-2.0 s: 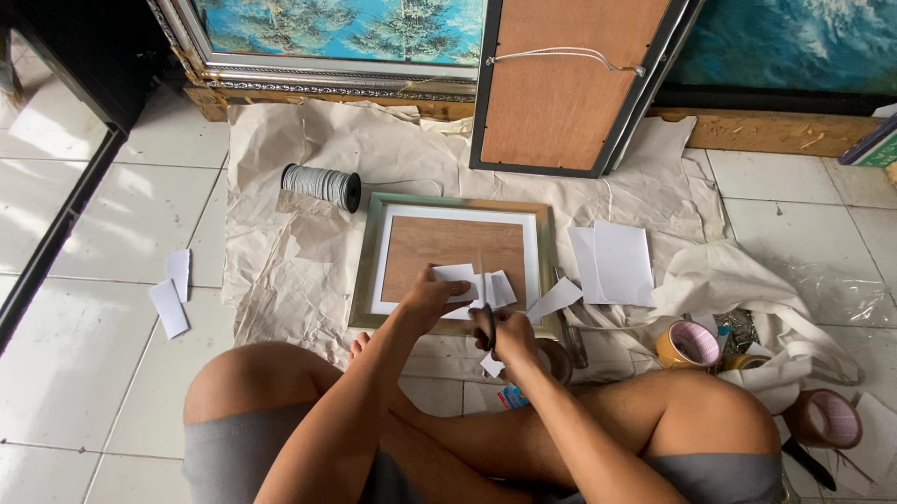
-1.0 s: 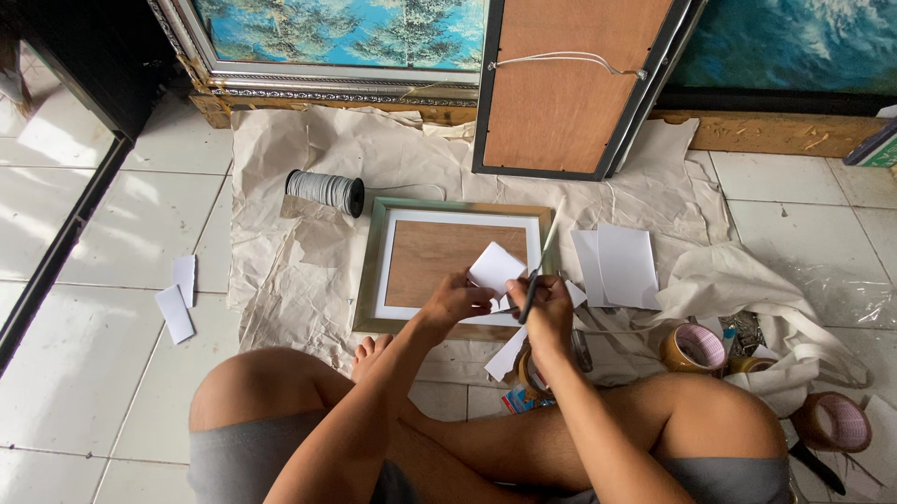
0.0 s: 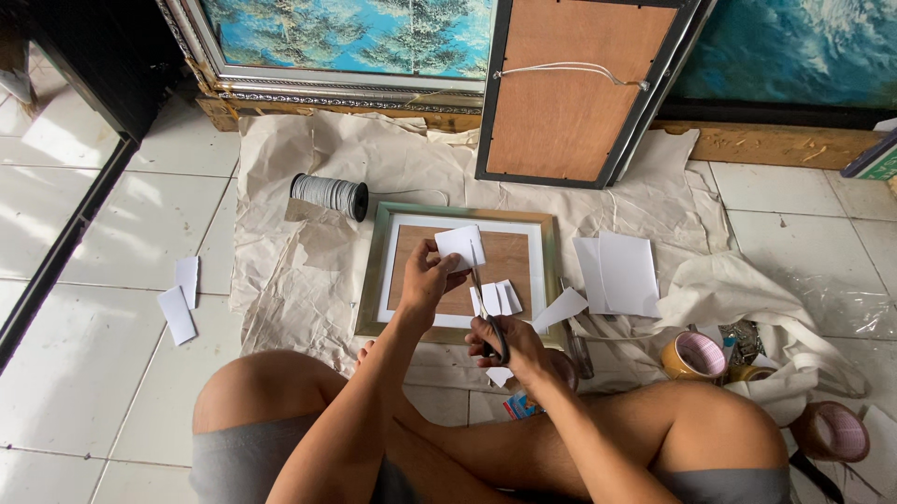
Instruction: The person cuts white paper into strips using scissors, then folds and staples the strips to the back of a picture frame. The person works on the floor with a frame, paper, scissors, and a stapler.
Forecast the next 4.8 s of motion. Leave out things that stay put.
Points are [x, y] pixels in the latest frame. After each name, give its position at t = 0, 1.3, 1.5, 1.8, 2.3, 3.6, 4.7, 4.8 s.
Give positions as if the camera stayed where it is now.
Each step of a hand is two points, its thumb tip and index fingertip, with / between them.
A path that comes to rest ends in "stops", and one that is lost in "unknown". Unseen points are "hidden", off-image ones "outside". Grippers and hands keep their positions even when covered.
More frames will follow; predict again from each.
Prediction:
black-handled scissors: [484, 308] [490, 314] [497, 304] [483, 317] [486, 314] [588, 273] [517, 264] [510, 273]
small folded white paper: [460, 248] [471, 265] [480, 276] [466, 278] [474, 284] [551, 271] [481, 265] [474, 274]
left hand: [456, 256]/[450, 249] [472, 272]/[465, 263] [481, 283]/[473, 273] [499, 288]/[474, 276] [506, 301]/[493, 310] [504, 285]/[473, 292] [340, 265]/[341, 262] [322, 281]/[320, 276]
right hand: [470, 315]/[475, 333] [466, 319]/[482, 342] [474, 313]/[486, 334] [469, 332]/[483, 345] [471, 326]/[481, 340] [558, 285]/[570, 289] [488, 281]/[496, 284] [483, 290]/[491, 292]

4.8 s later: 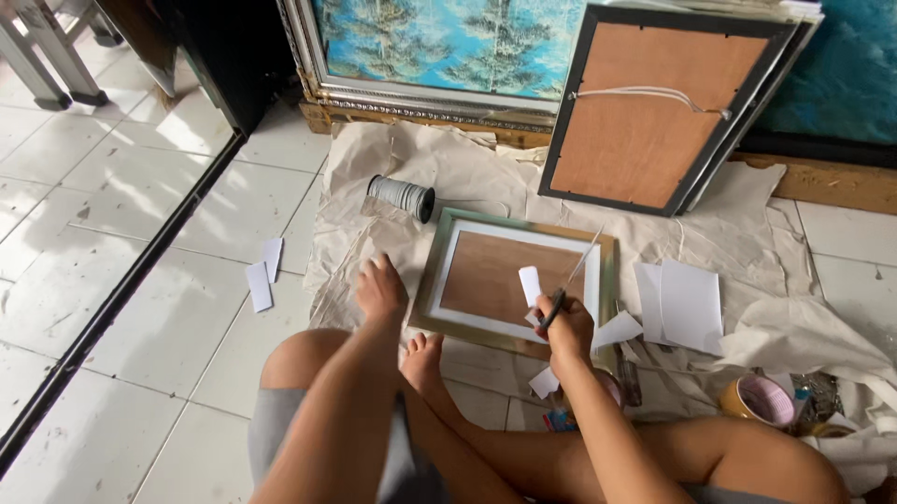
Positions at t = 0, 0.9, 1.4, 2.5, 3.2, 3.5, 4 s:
black-handled scissors: [566, 287] [624, 300] [616, 300] [485, 272] [519, 272] [662, 275] [660, 302]
small folded white paper: [530, 284] [586, 287] [576, 288] [459, 275] [253, 295] stops
left hand: [387, 273]/[386, 269] [532, 336]/[523, 295] [531, 330]/[508, 305] [396, 305]/[381, 260] [366, 279]/[353, 269] [534, 292]/[527, 257] [515, 337]/[525, 321]
right hand: [537, 300]/[545, 303] [589, 302]/[602, 309] [579, 302]/[590, 309] [462, 286]/[470, 288] [497, 287]/[512, 284] [664, 302]/[687, 292] [669, 337]/[688, 327]

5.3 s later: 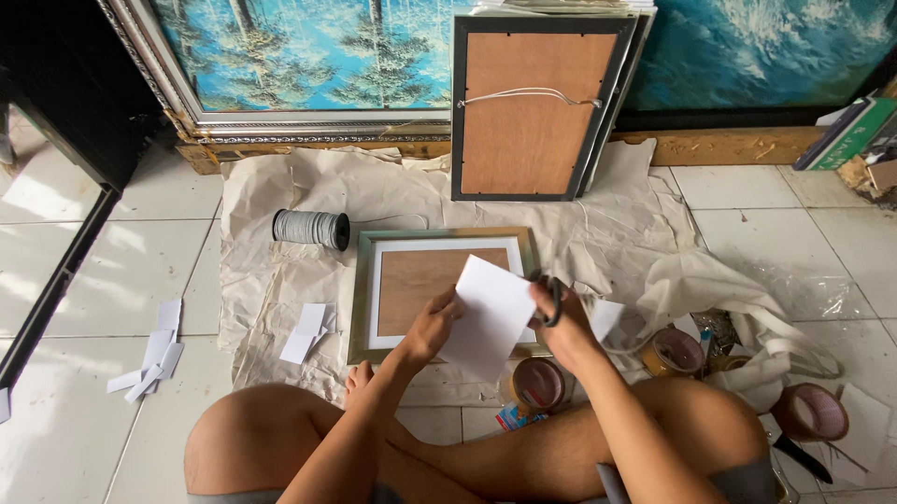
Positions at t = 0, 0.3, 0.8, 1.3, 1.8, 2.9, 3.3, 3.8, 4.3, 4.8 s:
black-handled scissors: [549, 297] [592, 278] [568, 283] [573, 273] [559, 279] [571, 269] [567, 269] [572, 270] [500, 334] [486, 320]
large white paper sheets: [489, 316] [503, 294] [481, 286] [484, 294] [475, 279] [473, 275] [478, 274] [475, 273] [427, 248] [442, 263]
left hand: [469, 309]/[469, 291] [483, 309]/[470, 301] [464, 300]/[449, 278] [454, 305]/[450, 279] [447, 299]/[435, 270] [448, 300]/[436, 265] [442, 288]/[441, 264] [438, 289]/[435, 260] [396, 272]/[386, 247] [409, 282]/[401, 255]
right hand: [531, 285]/[535, 283] [550, 277]/[565, 280] [526, 291]/[544, 293] [535, 286]/[551, 283] [522, 295]/[545, 278] [537, 283]/[553, 273] [530, 286]/[549, 276] [533, 285]/[551, 274] [476, 336]/[486, 331] [470, 332]/[480, 339]

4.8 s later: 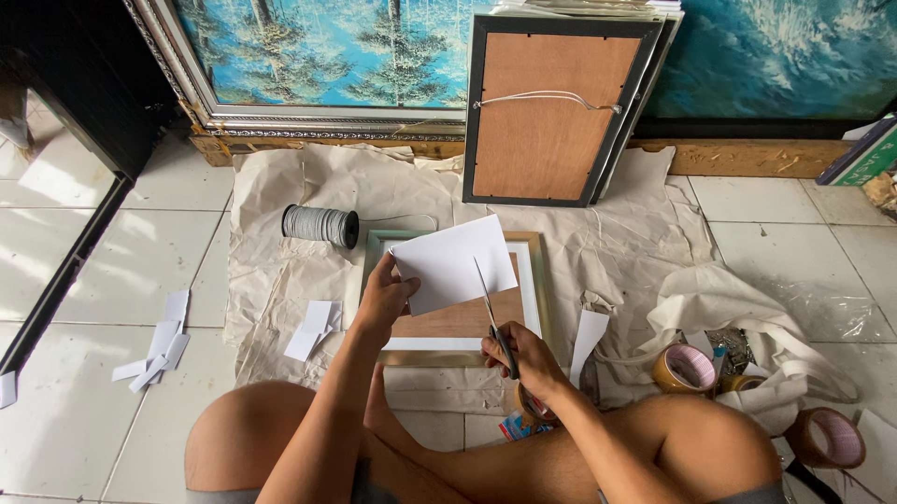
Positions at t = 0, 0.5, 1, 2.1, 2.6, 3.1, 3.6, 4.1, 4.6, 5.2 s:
black-handled scissors: [495, 325] [549, 303] [551, 291] [477, 332] stops
large white paper sheets: [453, 265] [497, 281] [487, 282] [457, 254] [456, 253] [456, 256] [469, 278] [467, 296] [463, 294] [453, 296]
left hand: [418, 283]/[411, 255] [470, 314]/[458, 289] [458, 310]/[456, 295] [447, 288]/[443, 271] [444, 288]/[441, 270] [441, 290]/[443, 275] [453, 303]/[455, 283] [459, 299]/[457, 294] [448, 283]/[443, 291] [438, 281]/[441, 277]
right hand: [478, 337]/[488, 344] [510, 302]/[520, 298] [513, 304]/[532, 303] [468, 344]/[473, 354] [467, 343]/[474, 357] [467, 352]/[482, 366] [471, 347]/[490, 367] [470, 350]/[483, 370] [485, 337]/[477, 366] [489, 351]/[479, 384]

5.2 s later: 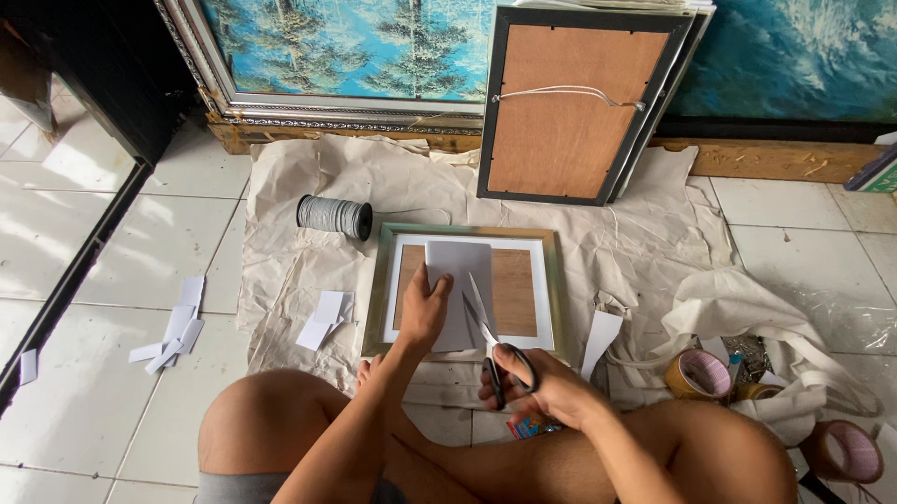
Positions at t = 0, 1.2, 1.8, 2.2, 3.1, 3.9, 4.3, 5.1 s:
black-handled scissors: [486, 333] [504, 338] [518, 335] [545, 308] [510, 311] [538, 322] [516, 320] [525, 311]
large white paper sheets: [460, 293] [478, 337] [478, 352] [490, 320] [437, 302] [454, 324] [435, 302] [441, 299]
left hand: [445, 277]/[449, 273] [487, 314]/[481, 322] [475, 348]/[459, 324] [499, 341]/[471, 318] [442, 274]/[446, 267] [468, 305]/[464, 292] [448, 285]/[457, 284] [454, 287]/[459, 275]
right hand: [495, 350]/[484, 382] [484, 323]/[495, 357] [504, 311]/[501, 331] [504, 322]/[516, 314] [479, 336]/[494, 319] [523, 309]/[502, 321] [483, 326]/[493, 330] [482, 327]/[505, 314]

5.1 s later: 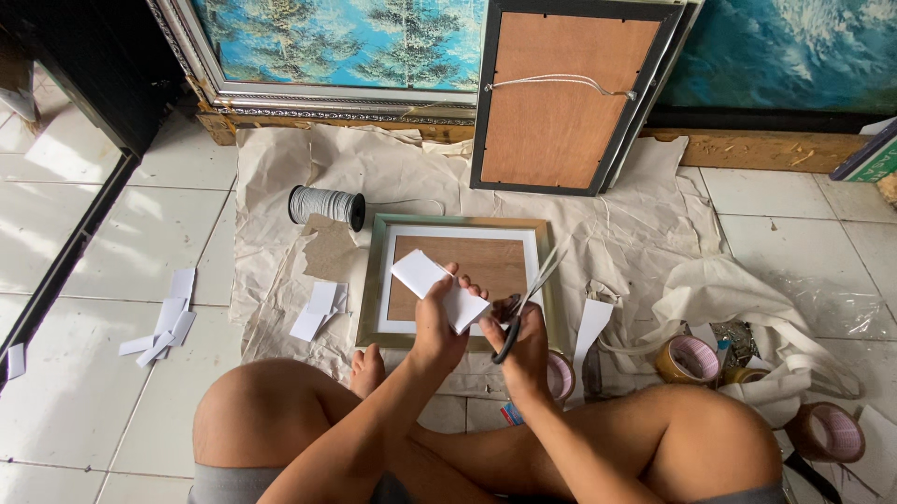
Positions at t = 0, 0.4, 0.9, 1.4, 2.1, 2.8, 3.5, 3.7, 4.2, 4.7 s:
black-handled scissors: [524, 301] [531, 291] [484, 313] [545, 285] [494, 313] [529, 317] [621, 302] [593, 315] [469, 337] [370, 303]
large white paper sheets: [440, 290] [448, 287] [429, 284] [461, 267] [438, 257] [484, 256] [582, 250] [535, 264] [419, 270] [328, 267]
left hand: [453, 278]/[457, 266] [465, 266]/[466, 267] [441, 265]/[447, 275] [487, 272]/[481, 260] [458, 256]/[461, 253] [504, 262]/[492, 259] [601, 264]/[583, 259] [559, 269]/[540, 266] [432, 280]/[438, 281] [340, 267]/[344, 275]
right hand: [481, 317]/[504, 305] [495, 311]/[511, 311] [466, 343]/[493, 305] [508, 296]/[523, 295] [473, 324]/[481, 332] [508, 315]/[511, 338] [596, 305]/[595, 321] [579, 290]/[572, 299] [450, 350]/[455, 349] [342, 325]/[363, 342]

